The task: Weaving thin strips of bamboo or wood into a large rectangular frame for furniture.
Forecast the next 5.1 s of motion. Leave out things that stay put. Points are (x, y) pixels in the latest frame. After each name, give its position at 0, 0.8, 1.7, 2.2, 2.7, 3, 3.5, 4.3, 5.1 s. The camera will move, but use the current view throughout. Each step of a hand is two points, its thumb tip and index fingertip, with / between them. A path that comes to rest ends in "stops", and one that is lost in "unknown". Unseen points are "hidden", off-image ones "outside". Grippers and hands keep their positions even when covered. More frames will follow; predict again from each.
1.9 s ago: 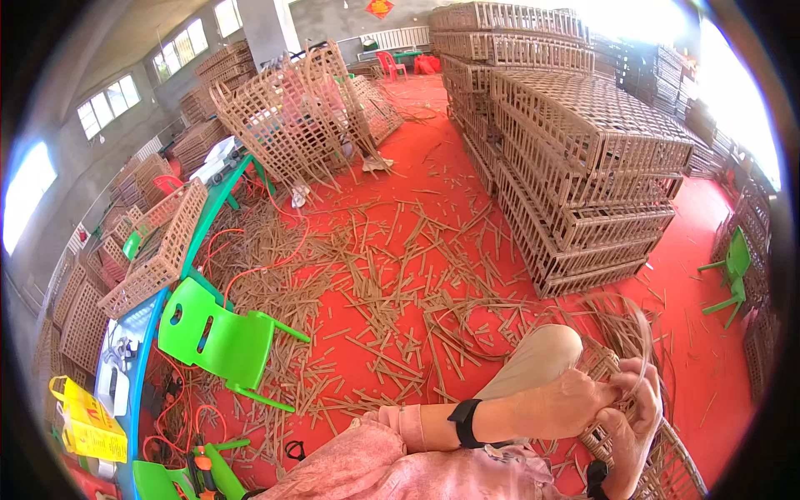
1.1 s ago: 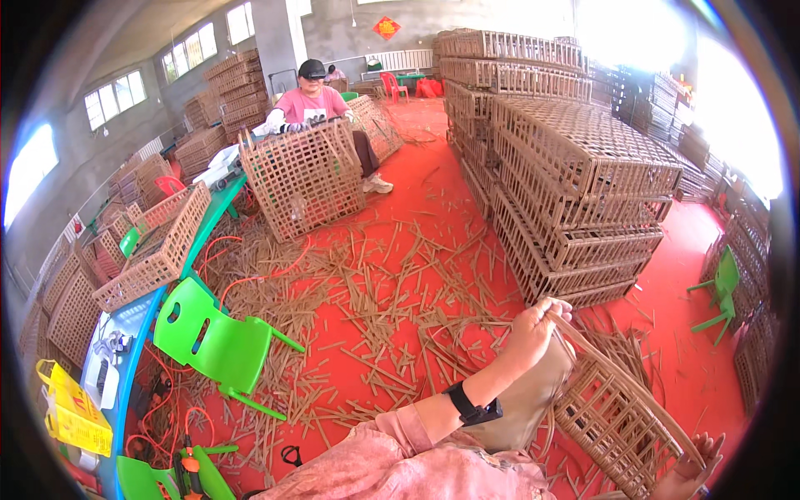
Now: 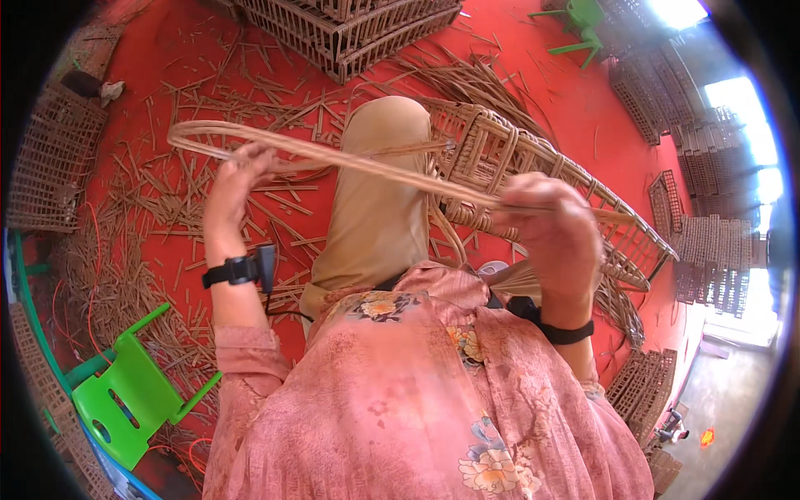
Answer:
large rectangular woven frame: (531, 187) (531, 187) (540, 183) (545, 185) (547, 190) (555, 194) (563, 192) (563, 196) (570, 212)
pair of long thin weaving strips: (350, 160) (403, 194) (450, 157) (460, 150) (462, 156) (487, 165) (496, 159) (545, 173) (538, 191)
left hand: (262, 156)/(266, 148) (371, 199)/(372, 190) (432, 165)/(418, 171) (441, 145)/(432, 142) (445, 150)/(436, 148) (473, 145)/(466, 131) (491, 160)/(493, 144) (520, 150)/(518, 134) (533, 194)/(534, 177)
right hand: (571, 202)/(521, 192) (450, 196)/(439, 181) (491, 176)/(490, 157) (488, 178)/(485, 166) (487, 173)/(486, 166) (510, 180)/(511, 183) (527, 179)/(523, 171) (577, 200)/(575, 205) (558, 202)/(550, 205)

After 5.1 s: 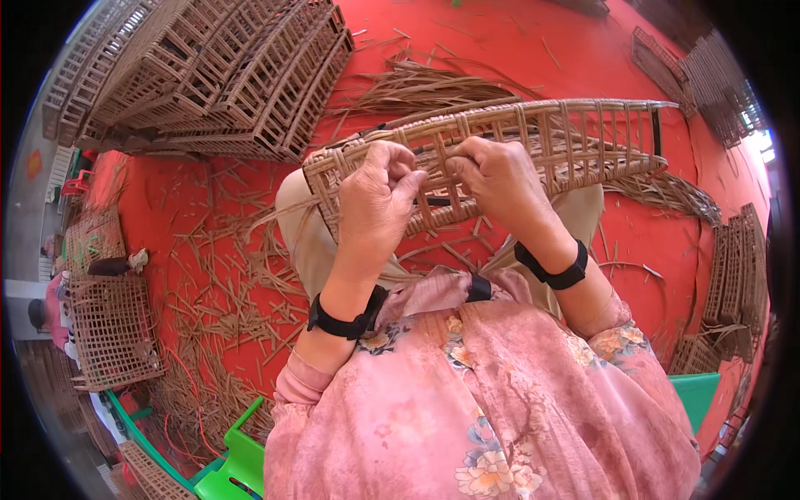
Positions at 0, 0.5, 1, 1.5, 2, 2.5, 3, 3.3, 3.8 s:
large rectangular woven frame: (481, 160) (487, 159) (490, 158) (502, 153) (514, 152) (518, 146) stops
pair of long thin weaving strips: (428, 169) (477, 151) (470, 161) (484, 153) (527, 138) (513, 144) (516, 147) (526, 141) (592, 131)
left hand: (420, 176)/(408, 162) (467, 159)/(459, 141) (462, 163)/(451, 149) (471, 159)/(463, 146) (519, 145)/(509, 121) (503, 149)/(498, 132) (501, 145)/(499, 131) (510, 142)/(510, 129) (572, 128)/(571, 112)
right hand: (455, 163)/(460, 168) (518, 141)/(511, 147) (509, 145)/(506, 132) (506, 154)/(505, 129) (565, 141)/(570, 117) (543, 151)/(544, 121) (540, 148)/(540, 121) (544, 142)/(546, 124) (611, 132)/(625, 117)

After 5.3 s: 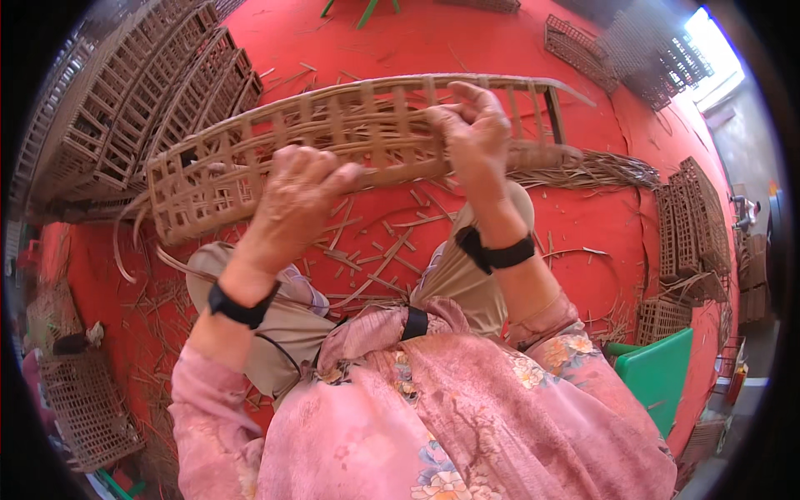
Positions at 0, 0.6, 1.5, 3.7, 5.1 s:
large rectangular woven frame: (362, 135) (379, 170) (400, 158) (493, 184) (437, 159)
pair of long thin weaving strips: (394, 127) (432, 143) (429, 150) (718, 192) (511, 145)
left hand: (332, 190)/(357, 170) (349, 181)/(364, 171) (413, 144)/(407, 140) (681, 165)/(677, 168) (470, 138)/(462, 143)
right hand: (435, 110)/(453, 92) (498, 147)/(521, 122) (450, 150)/(455, 115) (755, 224)/(759, 209) (556, 165)/(588, 126)

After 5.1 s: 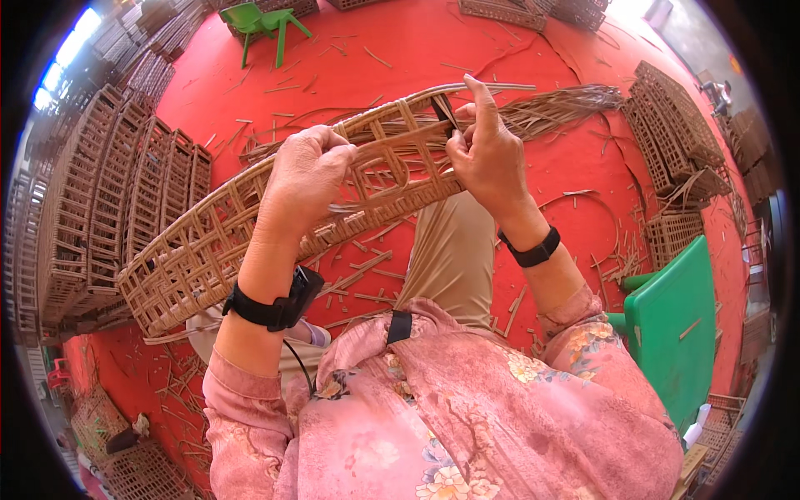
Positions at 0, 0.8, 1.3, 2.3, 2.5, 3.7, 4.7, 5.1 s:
large rectangular woven frame: (312, 194) (305, 197) (298, 197) (260, 221) (260, 221) (260, 220) (267, 194) (267, 194)
pair of long thin weaving strips: (398, 139) (409, 122) (427, 136) (203, 327) (195, 332) (103, 332) (198, 395) (211, 408)
left hand: (352, 152)/(351, 159) (385, 146)/(389, 136) (401, 142)/(404, 138) (130, 257)/(129, 255) (123, 312)/(131, 305) (136, 367)/(137, 354) (165, 433)/(167, 426) (221, 405)/(213, 394)
right hand: (459, 135)/(472, 79) (466, 134)/(462, 94) (468, 129)/(480, 90) (584, 78)/(591, 68) (525, 108)/(534, 85) (218, 267)/(217, 242) (254, 360)/(265, 353) (225, 396)/(233, 388)

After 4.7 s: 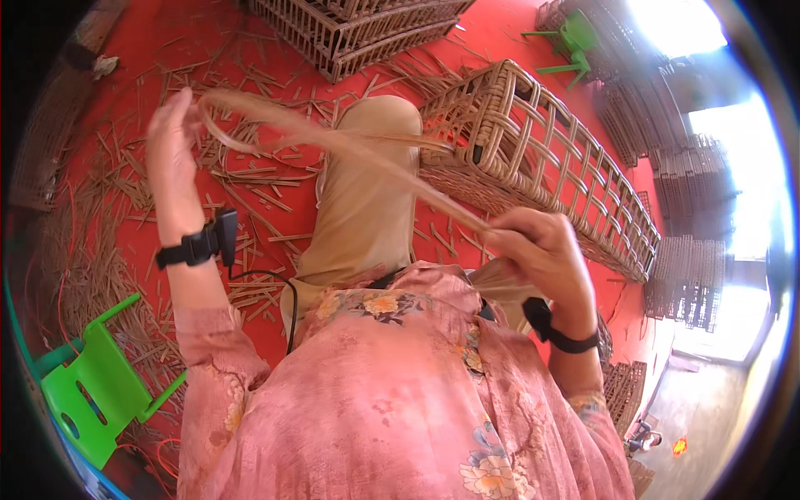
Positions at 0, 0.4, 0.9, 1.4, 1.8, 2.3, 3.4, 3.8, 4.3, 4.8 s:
large rectangular woven frame: (538, 162) (538, 162) (538, 162) (538, 162) (538, 162) (553, 165) (557, 167) (554, 169) stops
pair of long thin weaving strips: (338, 141) (360, 182) (460, 181) (463, 138) (471, 131) (479, 134) (478, 138) (480, 144) (492, 134) (473, 154)
left hand: (168, 90)/(177, 89) (412, 210)/(406, 186) (448, 186)/(440, 173) (428, 139)/(408, 150) (446, 126)/(422, 135) (483, 124)/(462, 139) (488, 132)/(469, 153) (484, 142)/(460, 165) (483, 132)/(464, 149) (470, 168)/(441, 175)
right hand: (492, 238)/(490, 241) (433, 215)/(431, 215) (492, 188)/(489, 180) (517, 169)/(520, 148) (517, 167)/(520, 146) (514, 169)/(520, 130) (503, 152)/(507, 129) (501, 154)/(506, 131) (503, 159)/(507, 132) (513, 184)/(518, 148)

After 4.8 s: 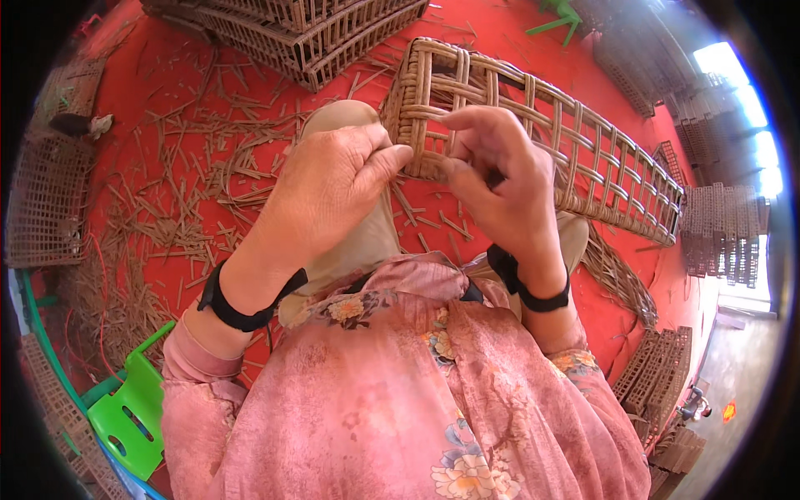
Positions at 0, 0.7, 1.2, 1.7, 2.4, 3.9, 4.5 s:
large rectangular woven frame: (538, 137) (547, 149) (545, 147) (547, 151) (538, 149) (548, 169) (550, 173)
pair of long thin weaving strips: (406, 144) (457, 172) (462, 158) (542, 190) (525, 179) (612, 233) (590, 211)
left hand: (403, 161)/(379, 175) (441, 175)/(441, 149) (446, 158)/(449, 137) (521, 168)/(519, 146) (512, 174)/(510, 157) (598, 226)/(604, 207) (580, 212)/(584, 196)
right hand: (458, 165)/(450, 124) (520, 177)/(526, 136) (490, 166)/(486, 133) (573, 197)/(585, 177) (544, 187)/(546, 165) (627, 239)/(636, 225) (604, 235)/(622, 200)

